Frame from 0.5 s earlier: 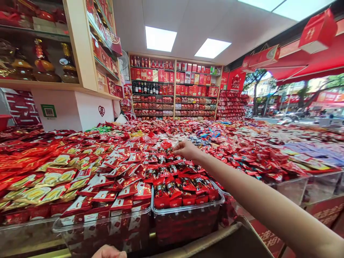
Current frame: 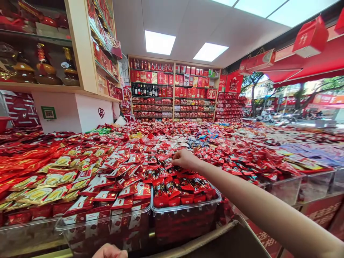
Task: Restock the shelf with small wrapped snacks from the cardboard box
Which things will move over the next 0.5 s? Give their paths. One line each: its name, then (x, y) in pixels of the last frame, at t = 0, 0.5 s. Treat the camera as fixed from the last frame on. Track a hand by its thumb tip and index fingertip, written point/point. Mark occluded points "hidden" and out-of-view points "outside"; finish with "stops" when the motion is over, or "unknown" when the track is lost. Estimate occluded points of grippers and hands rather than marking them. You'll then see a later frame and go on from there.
right hand: (174, 163)/(173, 165) (163, 182)/(162, 185)

